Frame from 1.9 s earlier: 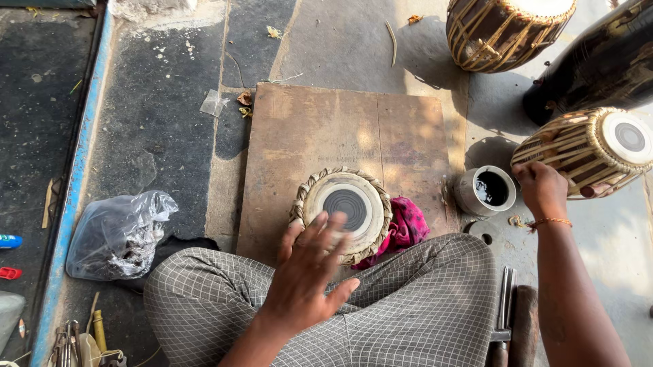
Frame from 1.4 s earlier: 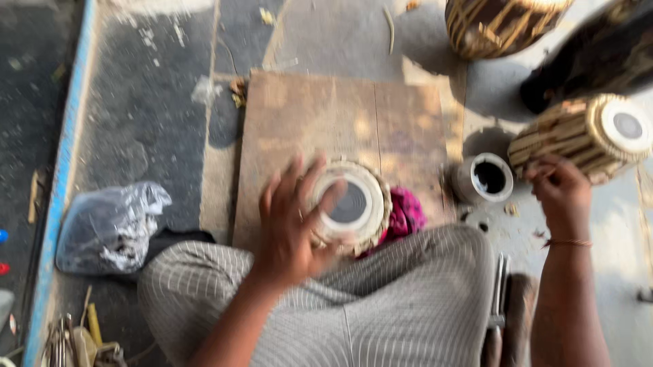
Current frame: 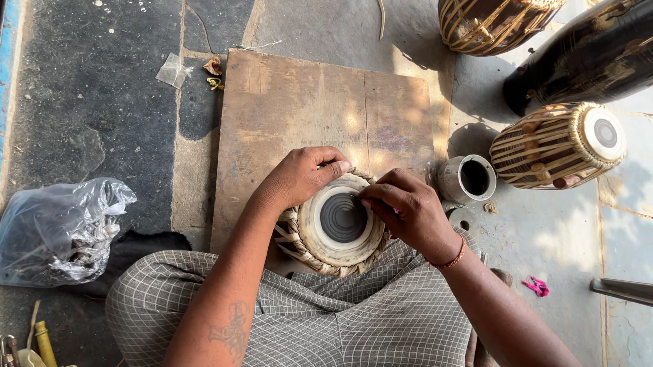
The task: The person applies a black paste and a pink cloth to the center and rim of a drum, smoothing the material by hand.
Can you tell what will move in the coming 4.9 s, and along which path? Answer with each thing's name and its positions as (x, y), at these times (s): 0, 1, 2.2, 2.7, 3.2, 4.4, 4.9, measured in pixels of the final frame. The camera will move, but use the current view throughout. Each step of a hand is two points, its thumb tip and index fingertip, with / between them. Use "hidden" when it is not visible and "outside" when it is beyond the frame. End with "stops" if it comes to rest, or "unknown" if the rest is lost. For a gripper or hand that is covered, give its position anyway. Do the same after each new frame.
small tabla drum with braided rim: (337, 222) (340, 218) (348, 215) (346, 220) (344, 219) (345, 222) (343, 226)
small dark scraper: (363, 202) (350, 188) (383, 206) (363, 194) (373, 208) hidden hidden
left hand: (350, 165)/(347, 164) (356, 160)/(355, 159) (338, 150)/(323, 150) (355, 163)/(359, 162) (351, 163)/(354, 164) stops
right hand: (366, 205)/(363, 194) (357, 192)/(350, 177) (390, 213)/(385, 206) (368, 199)/(362, 185) (378, 213)/(374, 202) (365, 201)/(358, 188) (376, 234)/(375, 226)

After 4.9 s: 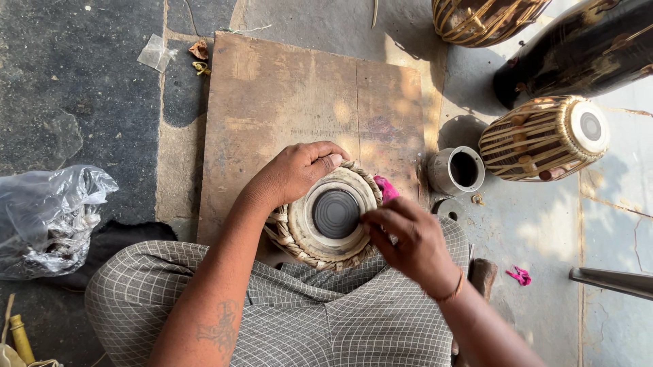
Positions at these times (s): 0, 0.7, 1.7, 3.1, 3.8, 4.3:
left hand: (340, 158)/(344, 158) (355, 163)/(356, 162) (350, 163)/(351, 161) stops
right hand: (363, 226)/(362, 217) (375, 193)/(373, 183) (365, 197)/(363, 185) (357, 193)/(351, 182) (373, 201)/(371, 191) (360, 200)/(356, 187)

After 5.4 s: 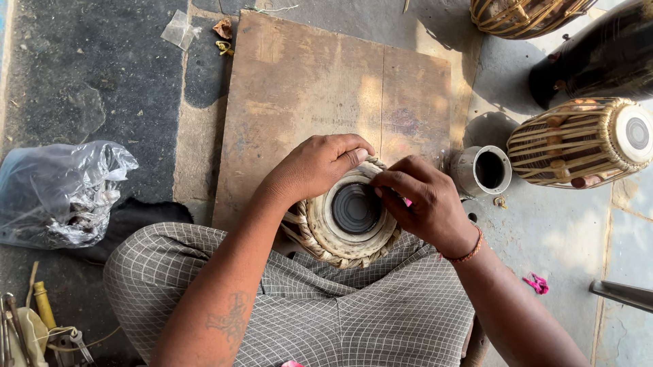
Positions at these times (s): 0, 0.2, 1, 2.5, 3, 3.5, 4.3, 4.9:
right hand: (376, 193)/(375, 181) (383, 214)/(384, 205) (385, 215)/(386, 207) (386, 217)/(385, 207) (372, 190)/(368, 177) (384, 215)/(386, 206) (375, 189)/(372, 177) (385, 215)/(385, 205)

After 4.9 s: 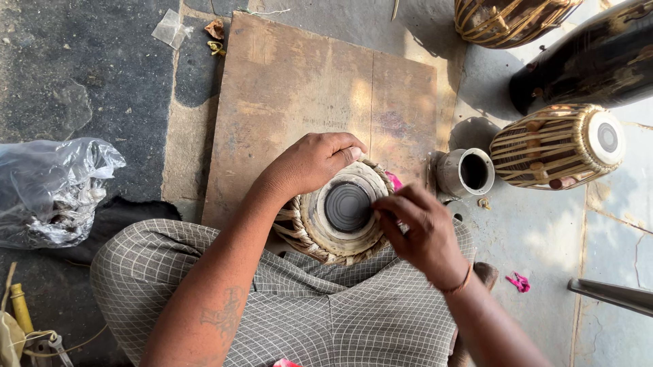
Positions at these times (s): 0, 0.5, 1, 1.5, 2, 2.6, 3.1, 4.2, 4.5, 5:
small dark scraper: (366, 187) (372, 190) (377, 192) (381, 194) (382, 203) (384, 214) (370, 185) hidden hidden (385, 199)
left hand: (358, 151)/(360, 151) (360, 158)/(365, 149) (357, 154)/(353, 155) (367, 163)/(369, 158) (364, 156)/(365, 154) (350, 150)/(338, 149) (364, 156)/(365, 157) (363, 154)/(360, 157) (364, 154)/(361, 155) (345, 147)/(343, 141)
right hand: (375, 212)/(376, 201) (378, 191)/(378, 182) (376, 215)/(377, 207) (386, 197)/(386, 190) (369, 189)/(364, 178) (389, 216)/(390, 210) (377, 191)/(376, 179) (369, 191)/(368, 180) (377, 197)/(376, 188) (390, 202)/(391, 196)

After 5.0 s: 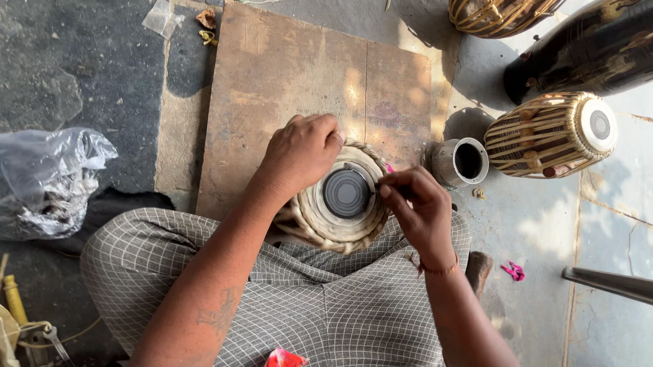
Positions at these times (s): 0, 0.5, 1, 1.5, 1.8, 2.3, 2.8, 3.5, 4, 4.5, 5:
small dark scraper: (377, 188) hidden hidden hidden hidden (366, 175) (367, 175) (370, 175) stops
left hand: (339, 137)/(337, 133) (353, 146)/(357, 144) (352, 145)/(357, 144) (351, 148)/(355, 146) (347, 140)/(342, 144) (359, 149)/(361, 147) (355, 145)/(355, 144) (357, 146)/(364, 144) (354, 144)/(360, 143) (351, 141)/(354, 143) (360, 145)/(359, 147)
right hand: (382, 190)/(383, 184) (357, 176)/(353, 162) (359, 181)/(353, 166) (371, 192)/(368, 180) (375, 217)/(374, 208) (372, 180)/(371, 169) (372, 198)/(372, 190) (377, 174)/(376, 165) (366, 178)/(362, 166) (373, 203)/(375, 194) (377, 178)/(378, 170)

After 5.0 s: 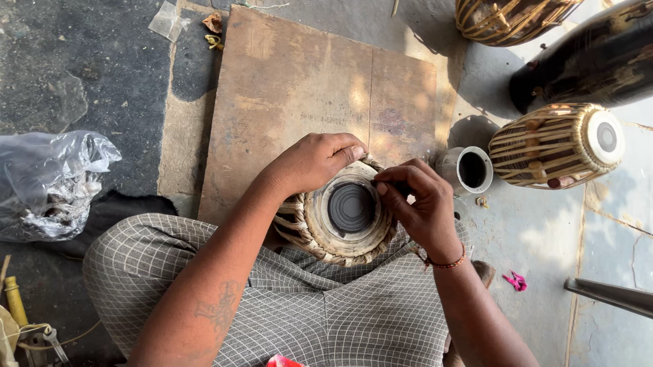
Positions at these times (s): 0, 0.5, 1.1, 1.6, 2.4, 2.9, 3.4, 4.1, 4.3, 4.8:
small tabla drum with braided rim: (343, 210) (344, 211) (339, 208) (343, 213) (343, 212) (340, 204) (342, 211) (325, 188) stops
pink patterned cloth: (397, 181) (397, 181) (397, 181) (397, 181) (397, 181) (397, 181) (397, 181) (477, 181) (508, 193) (473, 219)
small dark scraper: (374, 183) (374, 186) (374, 189) hidden hidden (371, 224) (394, 166) hidden hidden hidden
left hand: (361, 151)/(361, 152) (361, 151)/(362, 152) (345, 143)/(329, 148) (358, 146)/(356, 150) (359, 146)/(351, 149) (349, 140)/(342, 143) (341, 145)/(329, 146) (460, 209)/(453, 186) (480, 202)/(490, 188) (533, 160)/(507, 167)
right hand: (380, 186)/(380, 177) (369, 185)/(367, 174) (379, 194)/(380, 184) (362, 188)/(358, 176) (377, 201)/(376, 192) (381, 229)/(381, 222) (398, 164)/(402, 155) (504, 179)/(487, 170) (543, 195)/(523, 179) (554, 184)/(544, 179)

